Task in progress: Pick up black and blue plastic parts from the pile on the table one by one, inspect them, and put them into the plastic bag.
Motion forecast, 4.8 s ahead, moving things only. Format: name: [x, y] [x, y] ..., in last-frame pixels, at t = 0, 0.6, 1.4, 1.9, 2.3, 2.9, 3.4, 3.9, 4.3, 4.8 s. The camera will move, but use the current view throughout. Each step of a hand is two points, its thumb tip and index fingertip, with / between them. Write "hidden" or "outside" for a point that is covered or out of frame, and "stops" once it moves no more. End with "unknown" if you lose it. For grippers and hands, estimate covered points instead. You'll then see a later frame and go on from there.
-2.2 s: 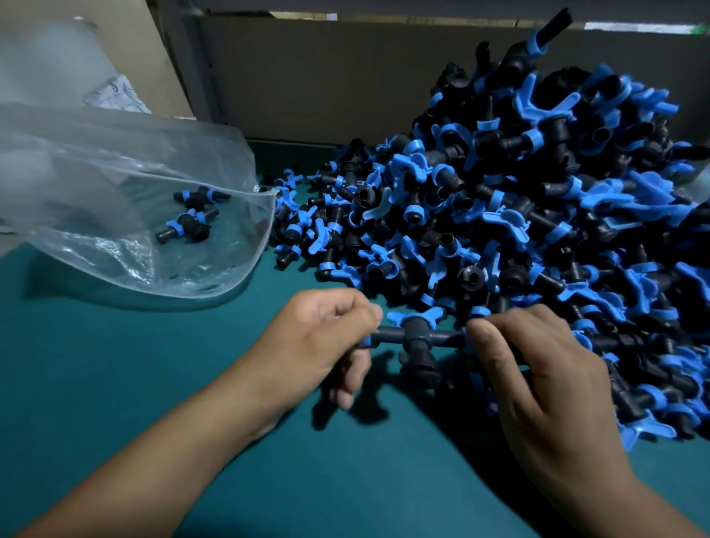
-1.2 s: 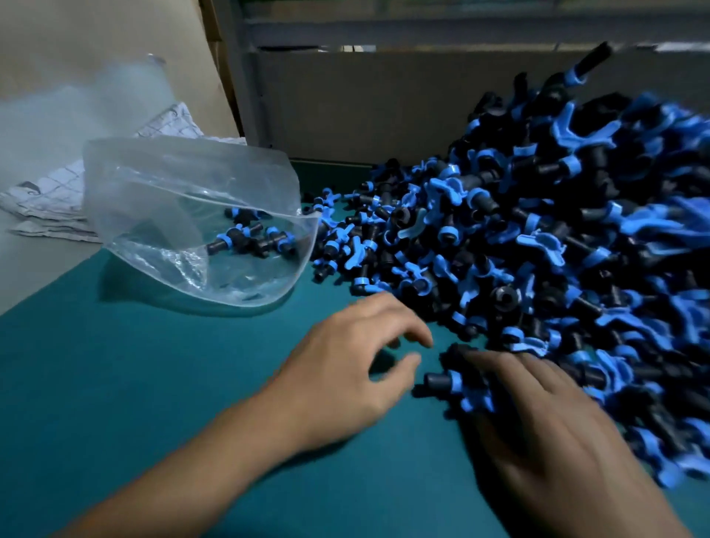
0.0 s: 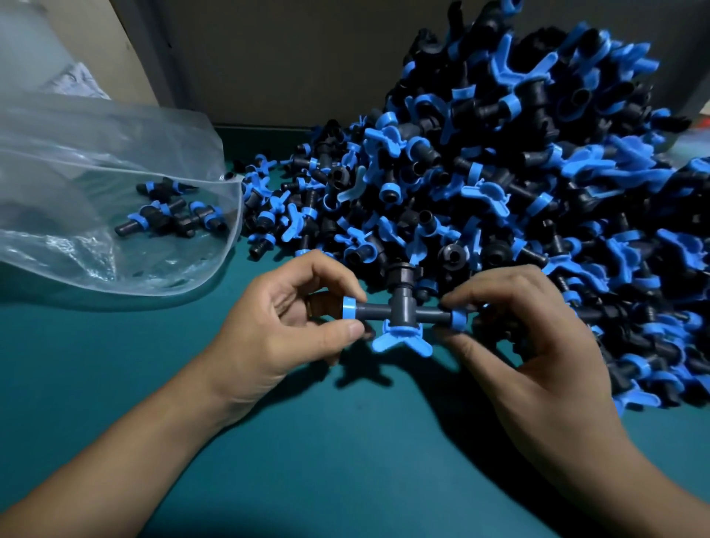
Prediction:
black and blue plastic valve: [403, 313] [394, 317] [188, 204] [188, 204] [188, 204] [188, 204] [188, 204] [188, 204] [188, 204] hidden
black and blue plastic valve: hidden hidden hidden [479, 339] [401, 360] [376, 333] [395, 320] [399, 330] [386, 325] [213, 290]
left hand: [365, 335]/[357, 304] [354, 322]/[344, 310] [178, 229]/[189, 220] [383, 352]/[395, 327] [415, 383]/[414, 311] [371, 326]/[377, 293] [365, 331]/[366, 307] [363, 325]/[351, 333] [357, 348]/[340, 322] [173, 317]/[153, 311]
right hand: [442, 338]/[451, 309] [428, 333]/[441, 316] [476, 339]/[481, 301] [449, 340]/[439, 314] [453, 322]/[460, 298] [416, 347]/[417, 299] [440, 336]/[440, 308] [446, 306]/[438, 307] [428, 349]/[443, 327] [448, 323]/[451, 298]

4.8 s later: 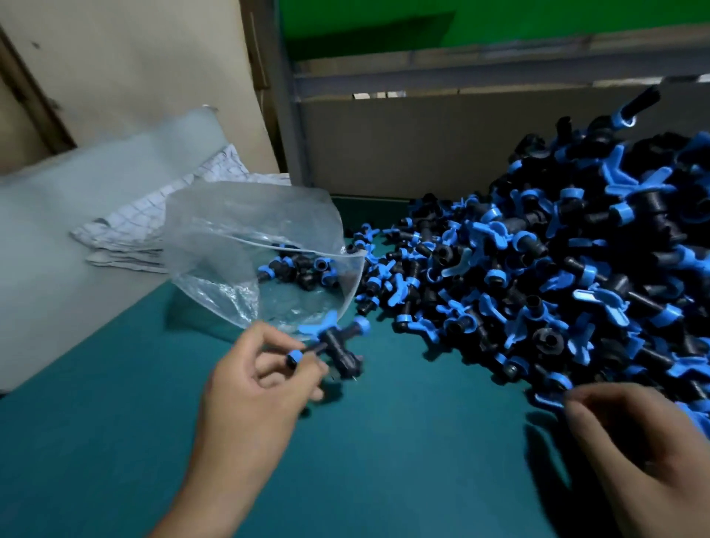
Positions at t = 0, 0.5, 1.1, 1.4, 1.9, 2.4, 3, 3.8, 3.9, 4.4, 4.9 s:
black and blue plastic valve: [332, 342] [271, 277] stops
black and blue plastic valve: hidden [606, 412] [514, 409] [513, 413] [510, 406] [292, 311] [311, 277] [335, 279] stops
left hand: [319, 365]/[300, 357] [327, 313]/[327, 291] [487, 419]/[496, 385] [475, 392]/[469, 405] [466, 412]/[465, 386] [289, 333]/[277, 334] [290, 298]/[306, 271] [508, 407]/[529, 398] [496, 398]/[520, 388] [494, 419]/[501, 374] [487, 394]/[469, 393]
right hand: [555, 411]/[560, 385] [560, 433]/[595, 390] [554, 407]/[540, 415] [557, 396]/[557, 440] [537, 424]/[551, 419] [593, 386]/[581, 393] [562, 393]/[579, 388] [567, 366]/[614, 380] [579, 385]/[615, 392] [567, 402]/[558, 419] [587, 385]/[568, 402]

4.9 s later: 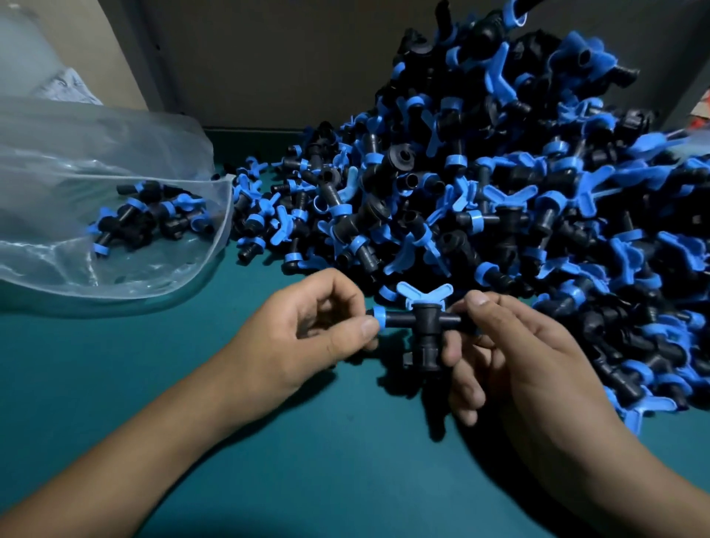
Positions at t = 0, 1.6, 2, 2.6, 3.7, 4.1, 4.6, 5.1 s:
black and blue plastic valve: [426, 323] [395, 338] hidden hidden hidden hidden hidden hidden
black and blue plastic valve: hidden hidden hidden hidden [444, 296] [415, 308] [414, 300] [411, 301]
right hand: [469, 295]/[453, 316] [449, 315]/[438, 324] unknown

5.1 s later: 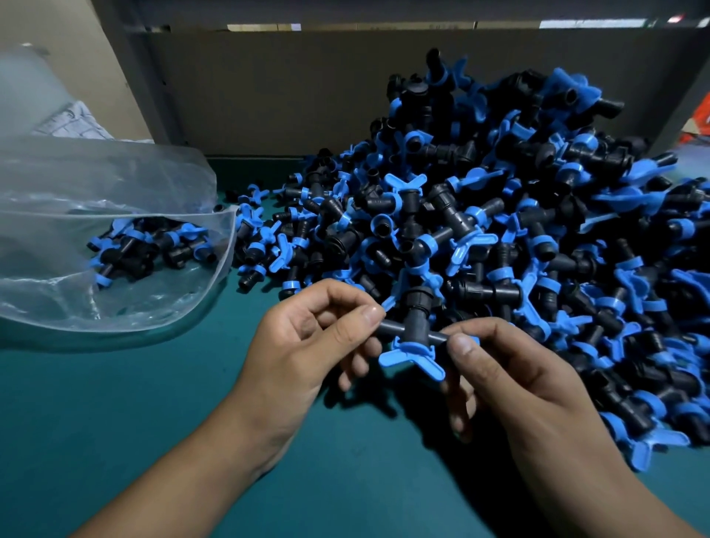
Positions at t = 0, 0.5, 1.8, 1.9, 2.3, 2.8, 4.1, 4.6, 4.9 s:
black and blue plastic valve: [344, 238] [344, 238] [344, 238] [344, 238] [336, 242] [411, 354] [409, 346] [408, 355] [347, 351]
left hand: [376, 318]/[379, 315] [381, 355]/[373, 340] [171, 276]/[198, 262] [234, 287]/[262, 287] [351, 247]/[333, 239] [433, 366]/[387, 362] [371, 353]/[369, 331] [365, 332]/[364, 342] [307, 344]/[299, 333]
right hand: [460, 345]/[441, 354] [449, 365]/[449, 334] [413, 405]/[414, 372] [430, 402]/[418, 380] [430, 386]/[427, 389] [421, 376]/[426, 325] [442, 381]/[451, 358] [466, 349]/[462, 332] [433, 384]/[432, 351]

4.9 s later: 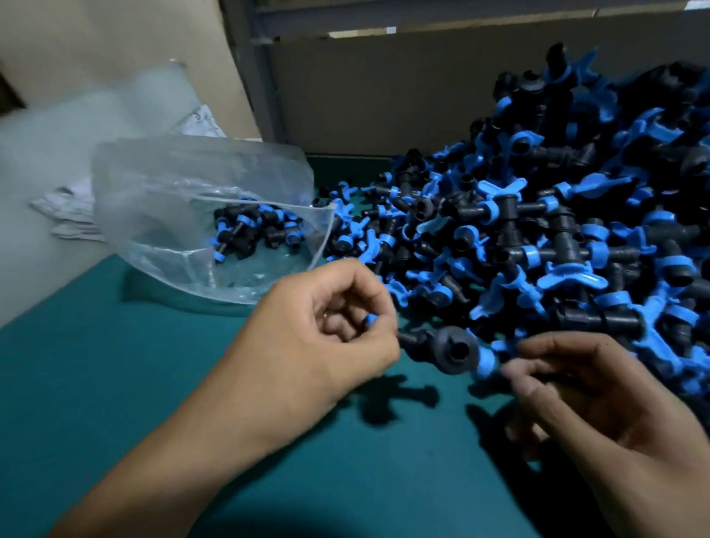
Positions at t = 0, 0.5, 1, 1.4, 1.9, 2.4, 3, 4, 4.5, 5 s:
black and blue plastic valve: [440, 347] [232, 222] hidden hidden hidden hidden hidden hidden hidden hidden
black and blue plastic valve: hidden hidden hidden [428, 294] [424, 299] [497, 377] [495, 348] hidden hidden hidden
left hand: [399, 335]/[389, 324] [234, 221]/[222, 237] [298, 271]/[302, 278] [437, 315]/[445, 270] [388, 271]/[393, 266] [477, 388]/[481, 343] [451, 354]/[439, 327] unknown
right hand: [522, 399]/[523, 364] [537, 397]/[500, 360] [508, 404]/[489, 381] [504, 397]/[499, 393] [524, 385]/[518, 382] [534, 388]/[531, 369] [538, 388]/[545, 364] unknown

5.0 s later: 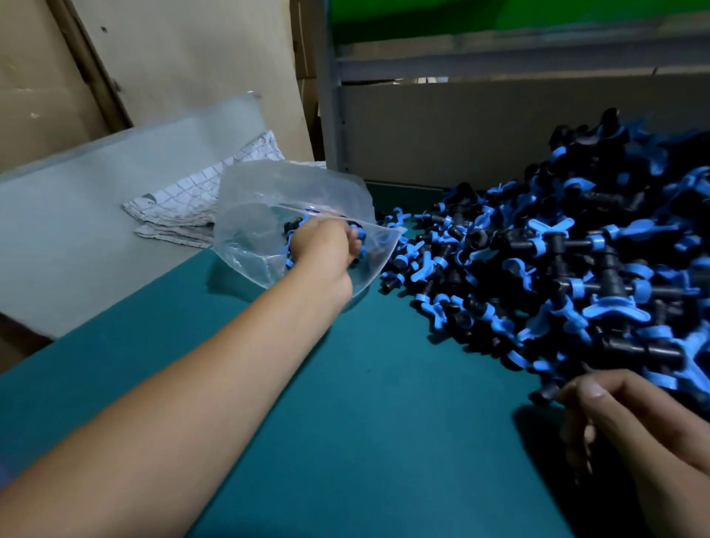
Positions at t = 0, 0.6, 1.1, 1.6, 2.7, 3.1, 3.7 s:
black and blue plastic valve: [555, 245] [555, 245] [555, 245] [555, 245] [542, 379] [555, 386] [530, 364]

